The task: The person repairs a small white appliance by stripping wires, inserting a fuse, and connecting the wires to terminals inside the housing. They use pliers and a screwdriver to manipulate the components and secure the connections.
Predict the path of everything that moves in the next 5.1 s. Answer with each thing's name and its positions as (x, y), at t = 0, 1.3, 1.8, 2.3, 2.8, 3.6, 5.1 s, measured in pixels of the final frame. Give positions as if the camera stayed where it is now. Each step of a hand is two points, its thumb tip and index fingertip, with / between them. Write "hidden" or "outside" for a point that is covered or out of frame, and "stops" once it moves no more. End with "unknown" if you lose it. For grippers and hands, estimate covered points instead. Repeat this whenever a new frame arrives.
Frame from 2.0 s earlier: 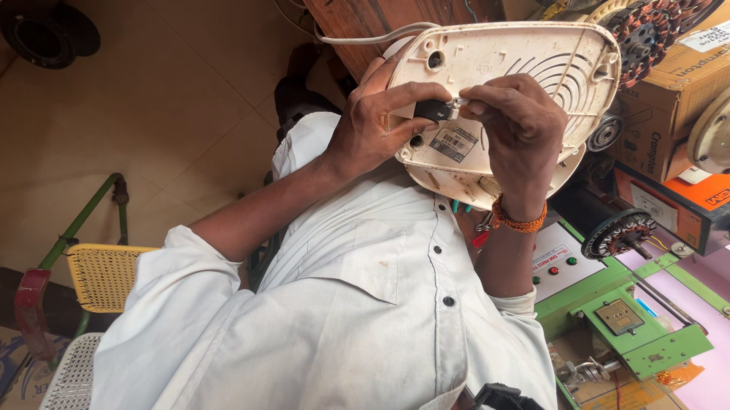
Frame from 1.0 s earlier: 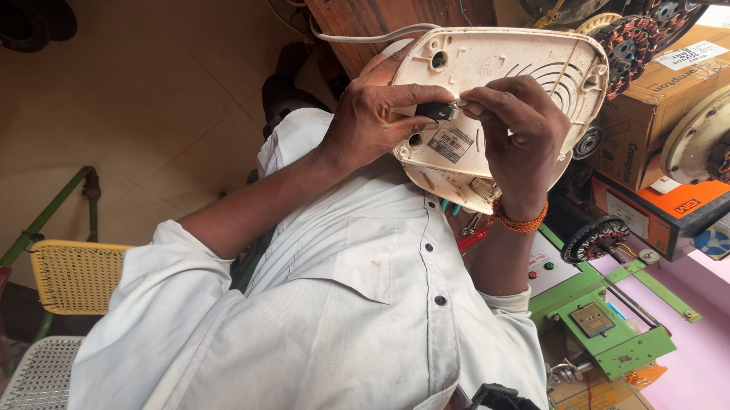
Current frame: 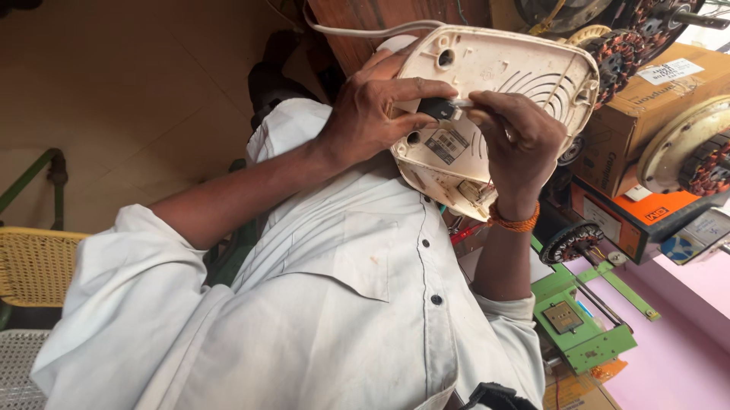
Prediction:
small black overload switch: (437, 108) (415, 107) stops
red wire with white-sleeved terminal: (465, 102) (463, 138) stops
left hand: (434, 132)/(450, 88) (393, 82)/(385, 8) (306, 0)/(307, 3) (329, 98)/(327, 90) (208, 273)/(197, 263) (209, 258)/(202, 250) (405, 197)/(418, 177)
right hand: (466, 107)/(475, 93) (513, 167)/(509, 159) (469, 280)/(456, 265) (459, 282)/(448, 268) (447, 258)/(439, 249) (445, 267)/(434, 259) (485, 159)/(487, 152)

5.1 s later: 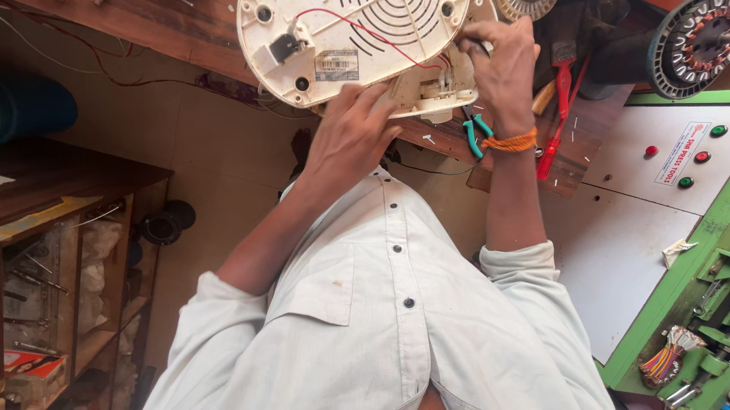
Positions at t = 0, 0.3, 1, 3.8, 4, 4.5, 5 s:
white vented plastic base cover: (356, 32) (356, 32) (348, 29) hidden hidden (543, 58) (529, 36)
red wire with white-sleeved terminal: hidden hidden (437, 35) hidden hidden hidden (404, 79)
left hand: (396, 133)/(389, 105) (409, 117)/(394, 83) (388, 105)/(372, 65) unknown
right hand: (465, 43)/(462, 35) (448, 60)/(448, 54) (476, 39)/(476, 32) unknown

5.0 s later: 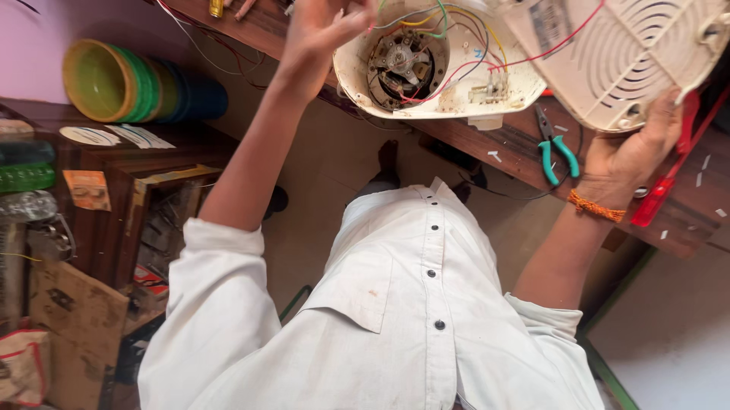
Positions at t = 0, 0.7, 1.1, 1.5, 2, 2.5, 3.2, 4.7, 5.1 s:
white vented plastic base cover: (610, 51) (543, 26) (521, 16) (487, 1) stops
red wire with white-sleeved terminal: (439, 87) (410, 70) (394, 61) (455, 63) (399, 88) (408, 88) (397, 85) (388, 57) (384, 56)
left hand: (363, 26)/outside (441, 119)/(454, 104) (465, 113)/(461, 107) (431, 78)/(438, 72) (382, 102)/(387, 71) (372, 103)/(382, 95) (355, 136)/(374, 115) (385, 102)/(413, 81) (367, 89)/(394, 87)
right hand: (681, 89)/(677, 63) outside unknown

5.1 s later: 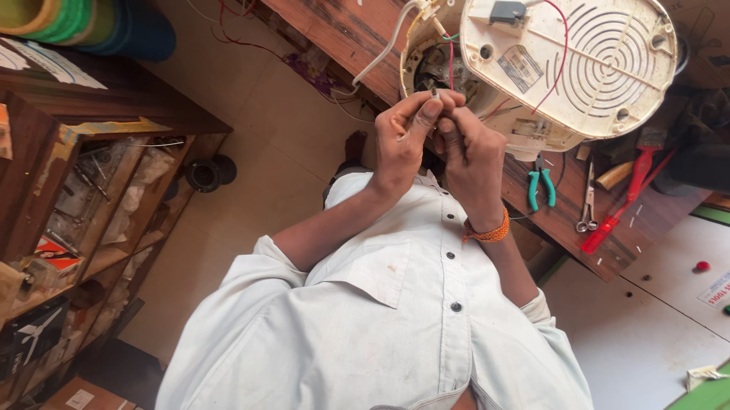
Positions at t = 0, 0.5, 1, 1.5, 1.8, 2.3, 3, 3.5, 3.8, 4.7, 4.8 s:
white vented plastic base cover: (568, 61) (568, 61) (568, 61) (587, 50) (589, 52) (590, 50) (583, 48) (588, 56) (586, 60) (591, 51) (594, 47)
small black overload switch: (508, 13) (508, 13) (508, 13) (517, 21) (514, 31) (519, 37) (510, 35) (515, 41) stops
red wire with white-sleeved terminal: (452, 75) (450, 74) (473, 85) (534, 42) (531, 42) (532, 48) (525, 51) (531, 54) stops
left hand: (435, 103)/(454, 107) (417, 96)/(442, 96) (466, 97)/(474, 82) (511, 43)/(530, 8) (501, 50)/(530, 19) (522, 42)/(531, 25) (521, 42)/(517, 28) (519, 47)/(520, 30) (513, 59)/(534, 29) (514, 58)/(524, 30) (513, 51)/(524, 26)
right hand: (441, 115)/(442, 121) (445, 114)/(434, 116) (491, 102)/(497, 91) (549, 36)/(551, 26) (539, 48)/(542, 36) (537, 54)/(540, 49) (530, 62)/(532, 57) (530, 66)/(534, 56) (535, 66)/(546, 57) (533, 62)/(541, 59) (530, 59)/(538, 56)

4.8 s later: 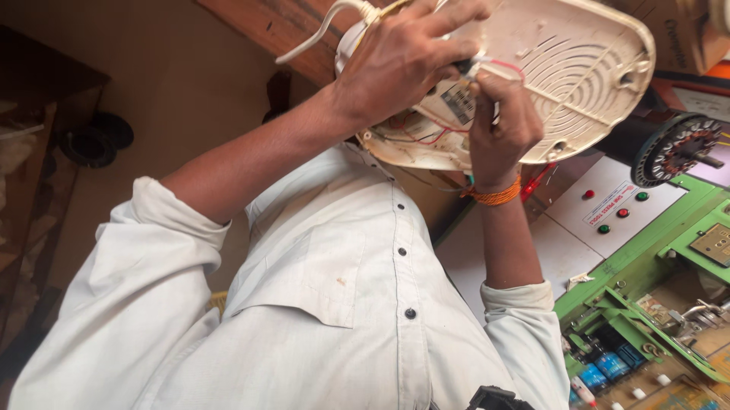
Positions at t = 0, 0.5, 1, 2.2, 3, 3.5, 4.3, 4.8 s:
white vented plastic base cover: (536, 77) (518, 70) (515, 70) (521, 62) (528, 60) (523, 59) (499, 66) (499, 66)
small black overload switch: (463, 65) (460, 57) (454, 51) (447, 53) (443, 52) (453, 62) (441, 80) (441, 80)
red wire with white-sleeved terminal: (517, 69) (517, 69) (501, 47) hidden (485, 64) (496, 89) (510, 124) (510, 124)
red wire with white-sleeved terminal: (477, 75) (504, 116) (485, 104) (471, 108) (484, 95) (489, 106) (487, 129) (487, 129)
left hand: (457, 69)/(470, 46) (446, 87)/(466, 33) (445, 67)/(484, 23) (452, 81)/(471, 34) (446, 66)/(481, 6) (438, 70)/(473, 39) (412, 86)/(416, 73) (431, 72)/(435, 64)
right hand: (474, 79)/(483, 79) (528, 113)/(532, 99) (494, 71)/(513, 37) (476, 66)/(482, 52) (451, 70)/(481, 33) (472, 72)/(490, 39) (544, 127)/(546, 117) (514, 200)/(513, 192)

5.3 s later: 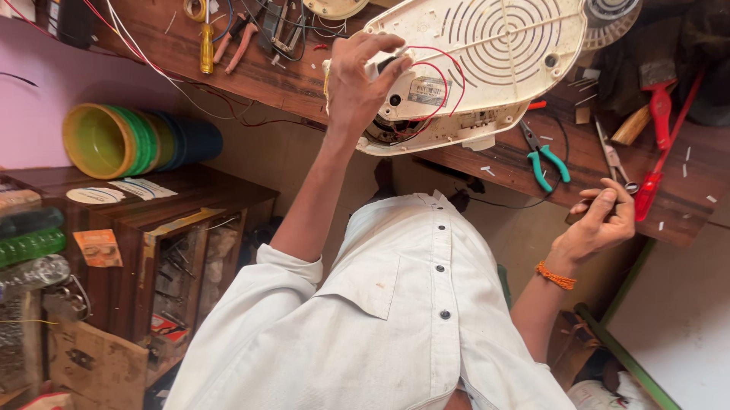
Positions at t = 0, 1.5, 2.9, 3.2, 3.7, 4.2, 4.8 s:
left hand: (407, 60)/(399, 43) (416, 81)/(408, 55) (352, 96)/(353, 91) (308, 112)/(311, 104) (346, 109)/(349, 96) (368, 106)/(364, 80) (331, 114)/(333, 107)
right hand: (611, 188)/(601, 182) (614, 196)/(603, 190) (596, 148)/(588, 140) (648, 118)/(638, 113) (651, 99)/(635, 85) (602, 42)/(581, 38) (623, 139)/(612, 135)

